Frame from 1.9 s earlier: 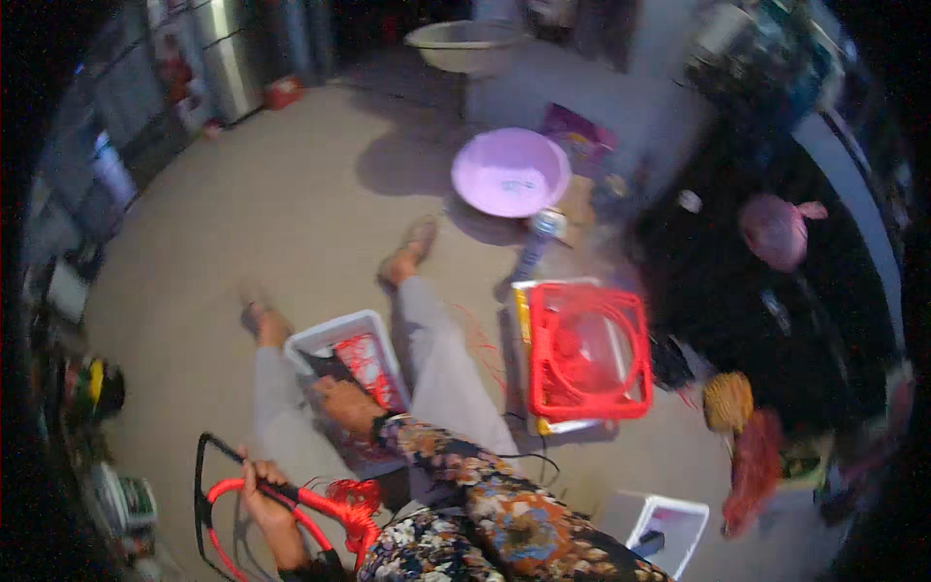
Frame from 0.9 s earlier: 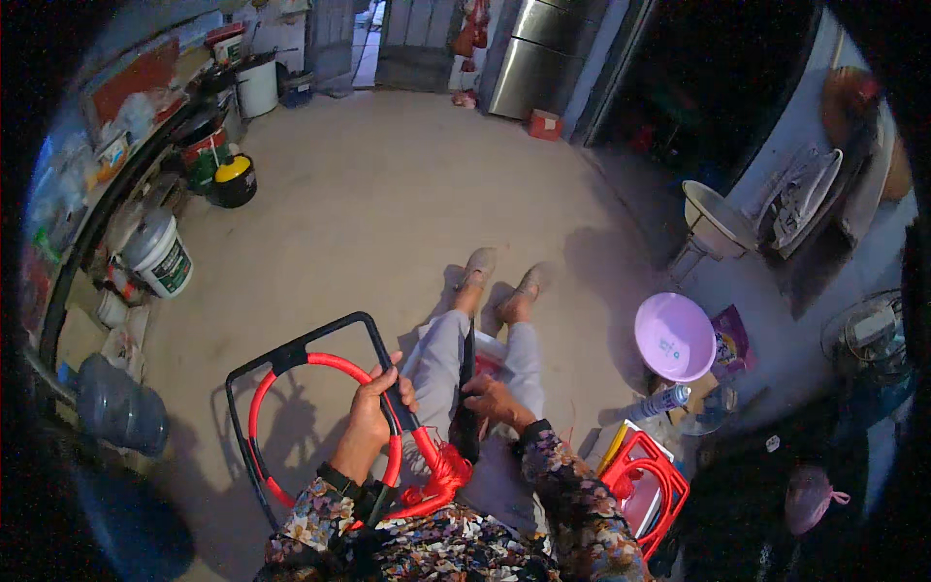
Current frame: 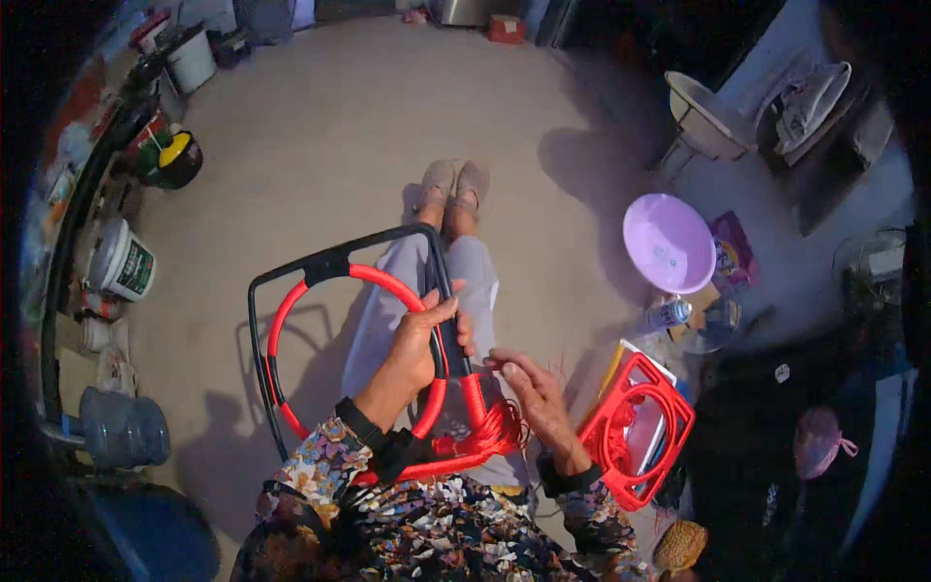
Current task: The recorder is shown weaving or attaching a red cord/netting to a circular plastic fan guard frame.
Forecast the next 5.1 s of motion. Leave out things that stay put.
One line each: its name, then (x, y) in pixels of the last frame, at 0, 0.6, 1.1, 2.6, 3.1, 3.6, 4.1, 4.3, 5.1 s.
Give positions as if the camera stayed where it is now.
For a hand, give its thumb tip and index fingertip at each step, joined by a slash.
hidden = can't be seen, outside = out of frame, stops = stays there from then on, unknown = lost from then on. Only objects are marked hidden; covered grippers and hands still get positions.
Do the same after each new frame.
black fan guard frame with red-wrapped ring: (358, 361) (354, 372) (373, 367) (444, 359) (443, 353) (434, 361) (428, 374) (427, 375) (418, 385)
bundle of red cord: (498, 429) (478, 418) (553, 459) (573, 392) (573, 380) (563, 384) (566, 395) (566, 395) (556, 395)
left hand: (451, 302)/(461, 287) (463, 324)/(469, 313) (487, 324)/(498, 324) (438, 418)/(424, 426) (435, 406)/(428, 414) (437, 445)/(436, 444) (435, 463)/(437, 463) (432, 467)/(436, 465) (426, 470)/(428, 472)
right hand: (508, 369)/(496, 360) (458, 457)/(455, 441) (588, 414)/(570, 410) (553, 397)/(539, 406) (551, 389)/(535, 398) (539, 391)/(527, 399) (537, 411)/(528, 413) (536, 411)/(530, 411) (528, 408)/(516, 414)

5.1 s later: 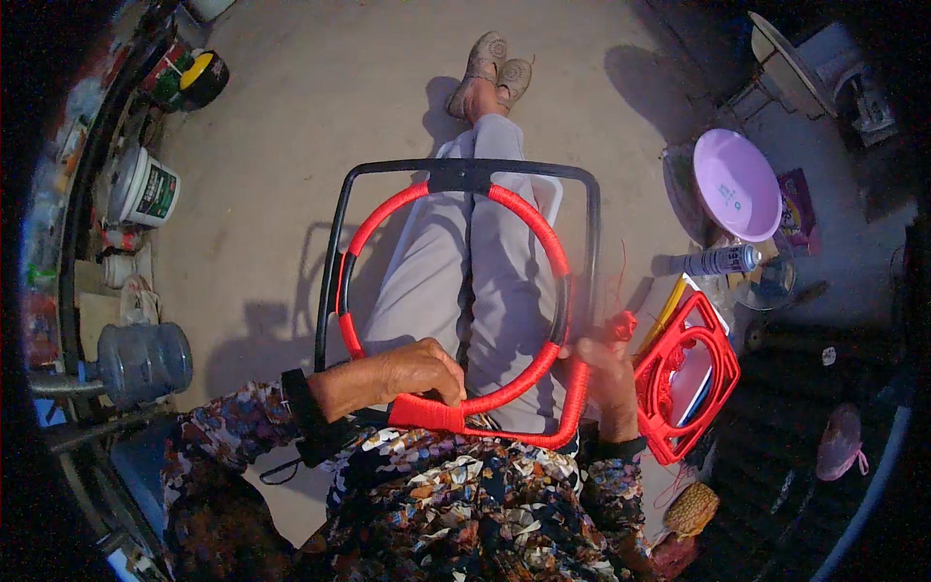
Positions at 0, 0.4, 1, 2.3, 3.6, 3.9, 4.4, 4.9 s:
black fan guard frame with red-wrapped ring: (455, 297) (463, 271) (477, 291) (458, 243) (451, 274) (456, 279) (456, 290) (471, 288)
bundle of red cord: (620, 330) (608, 308) (612, 362) (753, 371) (586, 283) (616, 299) (556, 282) (536, 273)
left hand: (453, 403)/(456, 405) (479, 358)/(483, 357) (545, 325)/(535, 344) (540, 339)/(526, 338) (521, 360)/(520, 364) (514, 346)/(526, 340) (519, 334)/(524, 351) (512, 338)/(519, 355)
right hand: (584, 341)/(568, 345) (579, 315)/(561, 325) (584, 369)/(575, 377) (763, 364)/(750, 360) (603, 307)/(607, 291) (552, 321)/(541, 299) (592, 331)/(592, 316) (556, 358)/(550, 359)

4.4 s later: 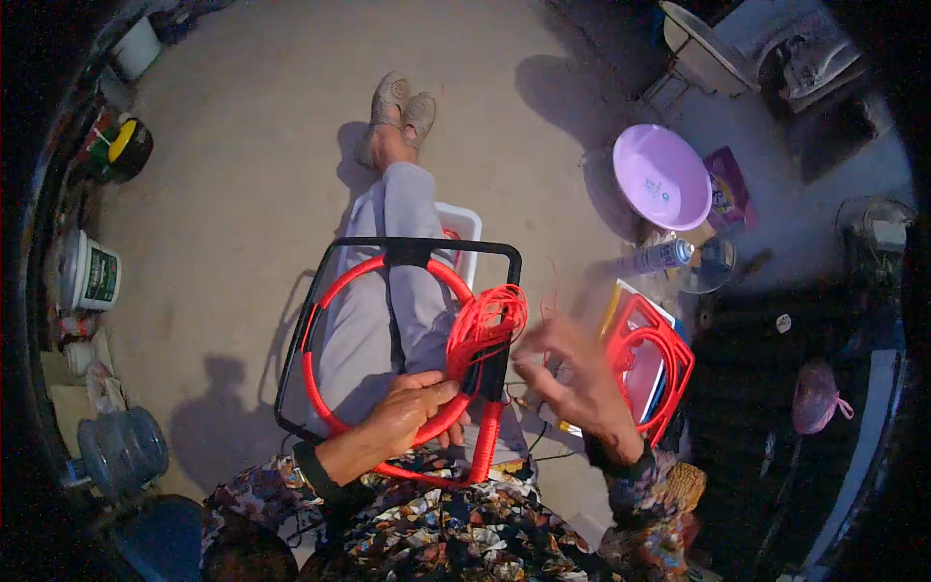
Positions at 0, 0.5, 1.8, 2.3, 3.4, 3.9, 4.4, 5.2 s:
black fan guard frame with red-wrapped ring: (390, 352) (403, 348) (392, 335) (396, 342) (403, 350) (406, 342) (415, 338) (409, 347)
bundle of red cord: (483, 327) (463, 321) (416, 375) (412, 380) (588, 451) (629, 489) (562, 414) (589, 433)
left hand: (456, 384)/(465, 397) (451, 388)/(460, 402) (425, 414)/(451, 419) (432, 415)/(455, 416) (457, 408)/(471, 377) (481, 373)/(492, 364) (473, 377)/(478, 389) (469, 394)/(472, 399)
right hand: (521, 375)/(518, 362) (495, 400)/(491, 401) (520, 442)/(500, 445) (466, 428)/(457, 384) (650, 404)/(620, 406) (619, 479)/(620, 470) (558, 397)/(556, 392) (579, 435)/(586, 439)

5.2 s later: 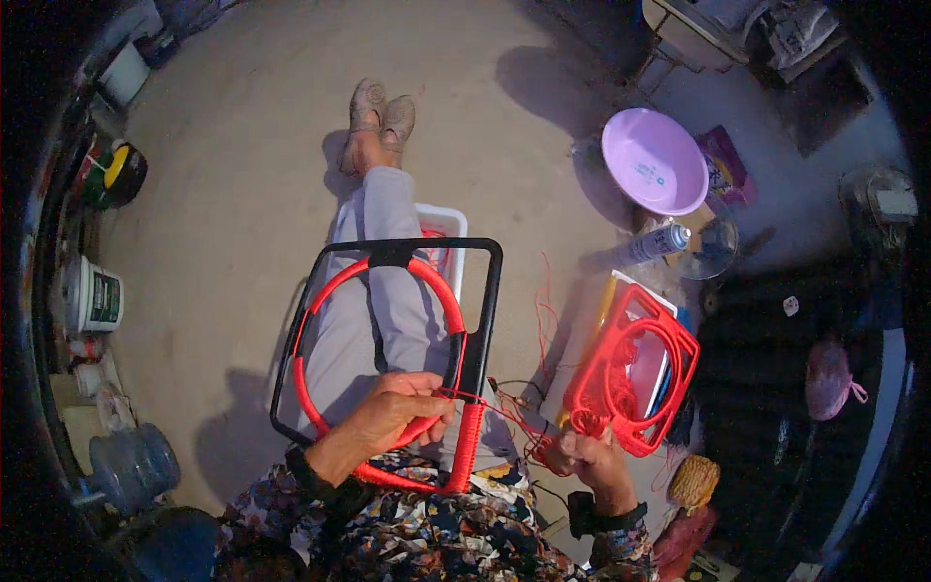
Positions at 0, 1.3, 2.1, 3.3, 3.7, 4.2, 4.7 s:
black fan guard frame with red-wrapped ring: (383, 356) (383, 357) (393, 358) (399, 358) (394, 356) (405, 359) (405, 360)
bundle of red cord: (576, 436) (526, 414) (533, 430) (531, 430) (533, 416) (556, 426) (541, 402)
left hand: (445, 401)/(451, 405) (442, 393)/(444, 408) (471, 418)/(453, 424) (461, 408)/(457, 424) (456, 407)/(446, 418) (464, 419)/(460, 426) (461, 412)/(458, 430)
right hand: (565, 439)/(574, 443) (500, 423)/(510, 439) (505, 439)/(515, 455) (505, 439)/(514, 454) (506, 425)/(517, 442) (545, 415)/(522, 424) (519, 394)/(523, 419)

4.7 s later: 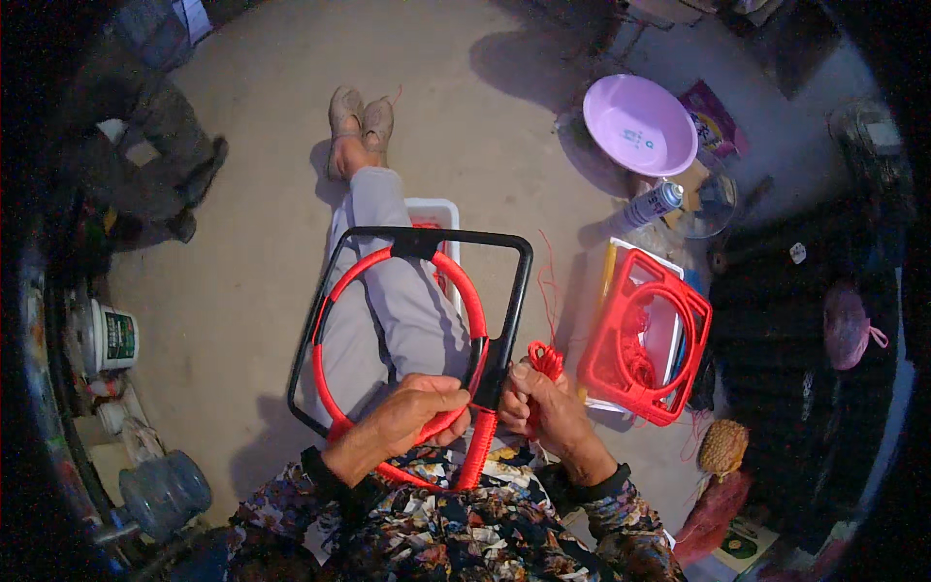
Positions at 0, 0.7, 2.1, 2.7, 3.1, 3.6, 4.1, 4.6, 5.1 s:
black fan guard frame with red-wrapped ring: (403, 349) (401, 351) (397, 346) (395, 354) (392, 360) (389, 357) (390, 359) (389, 360) (382, 363)
bundle of red cord: (543, 375) (546, 376) (573, 408) (625, 376) (465, 318) (437, 337) (428, 377) stops
left hand: (464, 395)/(464, 414) (460, 394)/(461, 411) (445, 409)/(451, 430) (449, 402)/(452, 422) (452, 394)/(455, 413) (443, 401)/(452, 407) (444, 405)/(453, 406) (444, 396)/(452, 401) (441, 402)/(455, 391)
right hand: (519, 369)/(527, 395) (528, 367)/(529, 395) (553, 399)/(534, 410) (597, 384)/(600, 356) (477, 341)/(482, 303) (462, 359)/(455, 346) (467, 394)/(454, 378) (513, 389)/(501, 370) (443, 372)/(440, 365)

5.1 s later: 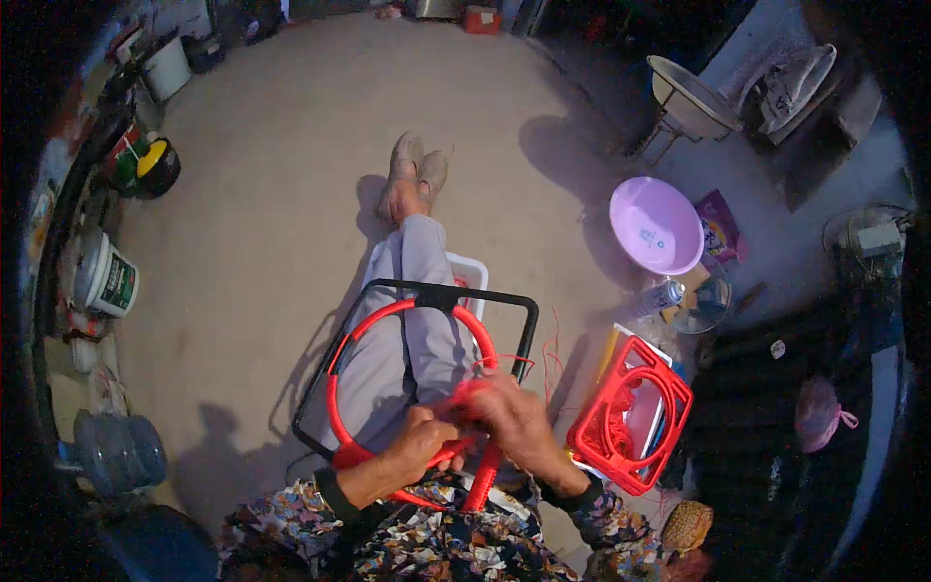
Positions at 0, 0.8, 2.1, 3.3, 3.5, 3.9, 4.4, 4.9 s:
black fan guard frame with red-wrapped ring: (413, 387) (408, 384) (415, 382) (425, 380) (423, 381) (427, 378) (430, 377) (426, 370)
bundle of red cord: (467, 402) (578, 467) (526, 460) (521, 455) (516, 455) (530, 456) (541, 452) (544, 389)
left hand: (461, 430)/(472, 423) (464, 421)/(466, 399) (462, 421)/(464, 435) (475, 426)/(470, 449) stops
right hand: (480, 399)/(474, 395) (620, 445)/(606, 459) (508, 455)/(508, 472) (495, 450)/(499, 467) (493, 449)/(496, 465) (509, 454)/(505, 474) (543, 452)/(530, 441) (550, 410)/(545, 401)

